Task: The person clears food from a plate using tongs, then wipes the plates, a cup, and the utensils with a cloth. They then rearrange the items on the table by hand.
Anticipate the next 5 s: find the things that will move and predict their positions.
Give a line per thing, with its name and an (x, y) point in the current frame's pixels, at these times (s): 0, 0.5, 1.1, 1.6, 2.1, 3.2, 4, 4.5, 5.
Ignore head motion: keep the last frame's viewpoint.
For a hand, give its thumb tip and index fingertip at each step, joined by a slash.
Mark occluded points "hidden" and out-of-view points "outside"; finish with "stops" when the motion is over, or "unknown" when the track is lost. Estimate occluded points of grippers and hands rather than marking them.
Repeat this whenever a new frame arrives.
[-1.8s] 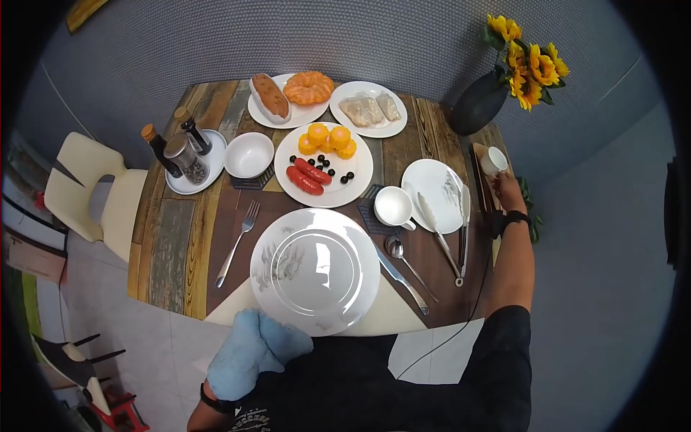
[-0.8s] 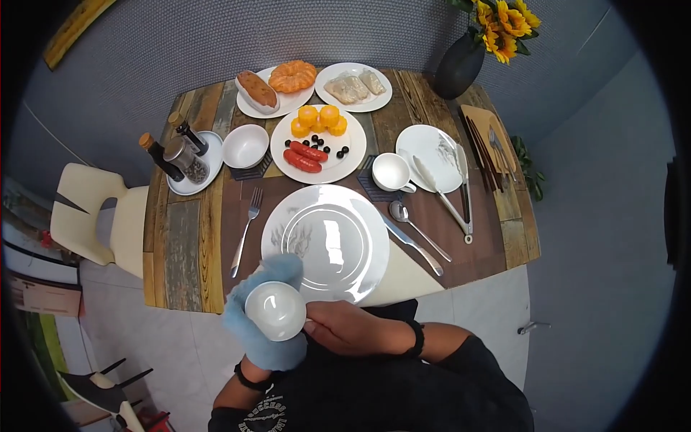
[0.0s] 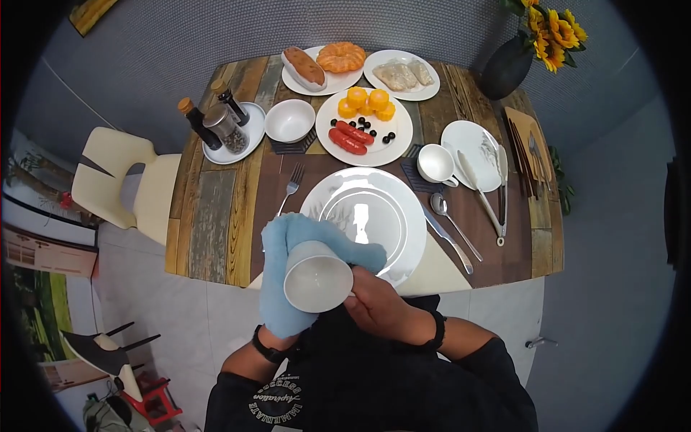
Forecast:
small white cup: (317, 279) (336, 267) (355, 290) (361, 294) (370, 297) (382, 313) (504, 186) (535, 123) (528, 123)
light blue cloth: (289, 259) (278, 288) (359, 319) (365, 321) (283, 270) (354, 289) (282, 280) (291, 296) (289, 289)
left hand: (338, 268)/(308, 239) (299, 270)/(284, 247) (355, 323)/(352, 320) (364, 330)/(360, 322) (244, 263)/(273, 242) (348, 306)/(352, 280) (249, 252)/(266, 249) (307, 282)/(285, 260) (304, 265)/(278, 250)
right hand: (342, 297)/(339, 291) (361, 286)/(365, 288) (371, 300)/(385, 300) (372, 298)/(385, 303) (391, 280)/(397, 295) (384, 290)/(390, 301) (528, 208)/(519, 221) (541, 132)/(536, 134) (532, 132)/(529, 134)

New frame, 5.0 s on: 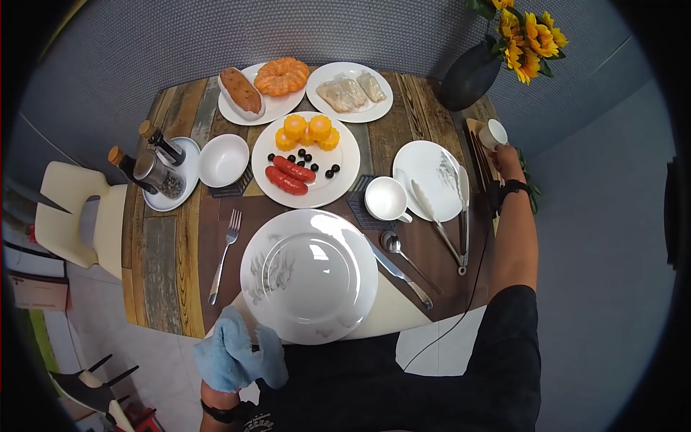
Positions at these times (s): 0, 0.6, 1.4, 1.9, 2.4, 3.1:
light blue cloth: (239, 354) (213, 345) (270, 366) (251, 351) (243, 346) (231, 341)
metal spoon: (408, 259) (408, 259) (408, 259) (409, 259) (280, 346) (277, 344)
left hand: (248, 332)/(222, 313) (175, 351)/(205, 315) (255, 346)/(274, 330) (228, 341)/(253, 320) (257, 325)/(237, 297) (257, 322)/(239, 309)
right hand: (497, 144)/(493, 146) (498, 200)/(499, 196) (425, 279)/(431, 277) (432, 278)/(438, 278) (312, 360)/(301, 352) (310, 363)/(302, 357)

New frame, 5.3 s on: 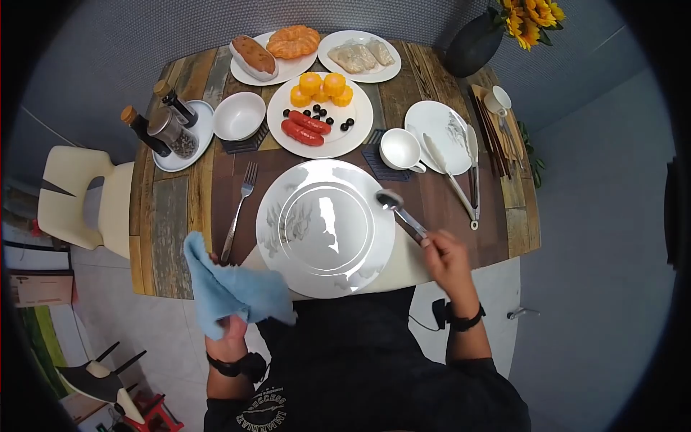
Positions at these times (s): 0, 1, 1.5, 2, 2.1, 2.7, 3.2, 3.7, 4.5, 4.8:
light blue cloth: (234, 291) (257, 283) (258, 285) (272, 287) (271, 296) (273, 295) (201, 265) (262, 275) (240, 274) (228, 271)
metal spoon: (406, 216) (423, 208) stops
table knife: (411, 231) (411, 231) (421, 224) (290, 271) (269, 271) (277, 273) (283, 292) (299, 270) (298, 280) (295, 282)
left hand: (217, 265)/(202, 236) (230, 273)/(246, 245) (231, 275)/(248, 245) (294, 270)/(274, 237) (298, 278)/(271, 250) (304, 281)/(280, 260) (193, 251)/(190, 239) (276, 256)/(263, 243) (266, 260)/(251, 242) (251, 248)/(241, 239)
right hand: (422, 246)/(420, 243) (434, 243)/(438, 235) (438, 245)/(443, 241) (337, 300)/(334, 290) (319, 306)/(316, 295) (323, 308)/(320, 298) (335, 305)/(329, 301) (331, 293)/(329, 289) (327, 298)/(327, 300) (330, 296)/(326, 298)

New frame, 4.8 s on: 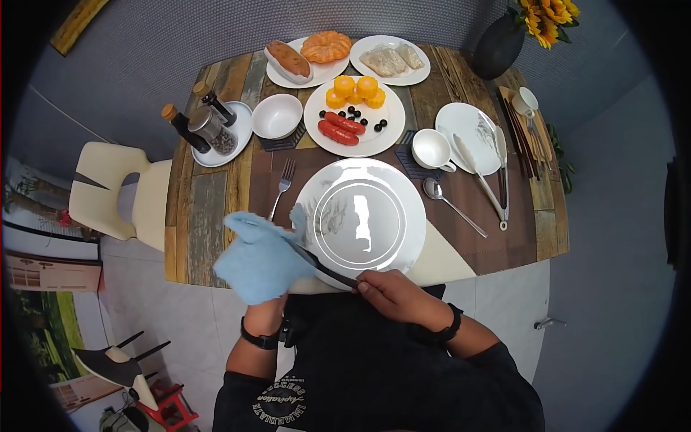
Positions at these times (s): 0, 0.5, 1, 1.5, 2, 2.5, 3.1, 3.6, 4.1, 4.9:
light blue cloth: (262, 258) (324, 286) (324, 280) (333, 286) (351, 294) (370, 317) (311, 294) (312, 292) (289, 293) (251, 241)
table knife: (327, 271) (312, 231) (384, 244) (417, 238) (437, 222) (462, 233) (462, 237) (448, 220) (449, 221) (452, 225)
left hand: (286, 238)/(277, 229) (362, 279)/(360, 263) (348, 273)/(342, 248) (360, 272)/(355, 242) (376, 279)/(370, 268) (389, 316)/(391, 309) (337, 300)/(333, 273) (338, 295)/(332, 277) (312, 295)/(294, 262) (270, 229)/(270, 216)
right hand: (360, 286)/(356, 289) (357, 282)/(353, 279) (353, 270)/(346, 260) (380, 259)/(372, 261) (414, 244)/(396, 242) (446, 239)/(431, 232) (470, 252)/(473, 245) (457, 235)/(459, 226) (459, 233)/(462, 223) (442, 251)/(441, 242)

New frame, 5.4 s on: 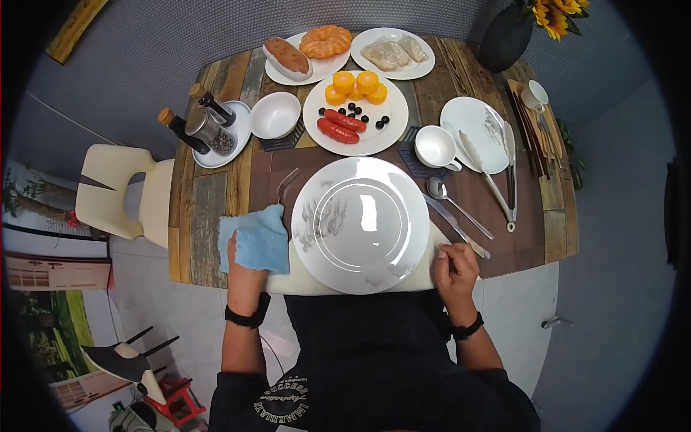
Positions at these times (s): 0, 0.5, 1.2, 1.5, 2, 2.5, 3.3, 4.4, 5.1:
light blue cloth: (256, 240) (237, 277) (308, 292) (264, 278) (308, 291) (255, 277) (274, 278) (298, 286) (282, 270)
metal dinner fork: (282, 194) (198, 218) (279, 260) (291, 273) (325, 276) (317, 289) (328, 297) (329, 276) (323, 279)
left hand: (271, 238)/(267, 225) (215, 242)/(227, 232) (336, 292)/(325, 281) (300, 268)/(293, 259) (332, 293)/(315, 275) (278, 262)/(269, 250) (302, 272)/(292, 262) (329, 276)/(291, 248) (328, 271)/(300, 245)
right hand: (443, 253)/(442, 246) (432, 257)/(428, 247) (339, 296)/(342, 290) (355, 311)/(352, 307) (355, 303)/(362, 310) (355, 309)/(367, 315) (347, 312)/(361, 315) (356, 292)/(358, 292) (354, 294)/(357, 297)

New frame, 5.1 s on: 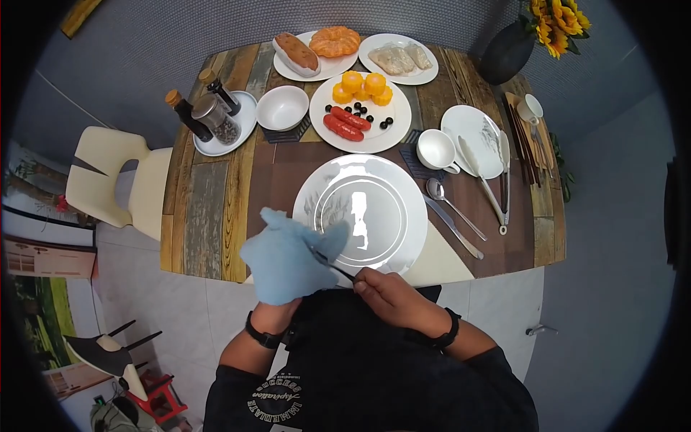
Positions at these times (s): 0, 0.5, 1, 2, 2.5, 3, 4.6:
light blue cloth: (286, 258) (301, 270) (313, 272) (308, 296) (215, 260) (233, 240) (214, 236)
metal dinner fork: (331, 267) (308, 236) (321, 234) (397, 259) (252, 194) (276, 187) (272, 188)
left hand: (332, 261)/(306, 234) (337, 270)/(324, 267) (350, 268)/(348, 260) (338, 282)/(330, 284) (223, 234)/(219, 230) (243, 212)/(243, 217) (216, 216)/(209, 197)
right hand: (357, 285)/(359, 288) (356, 281)/(357, 288) (356, 281)/(357, 286) (381, 265)/(366, 267) (440, 243)/(435, 240) (450, 246)/(447, 240) (445, 244)/(443, 240)

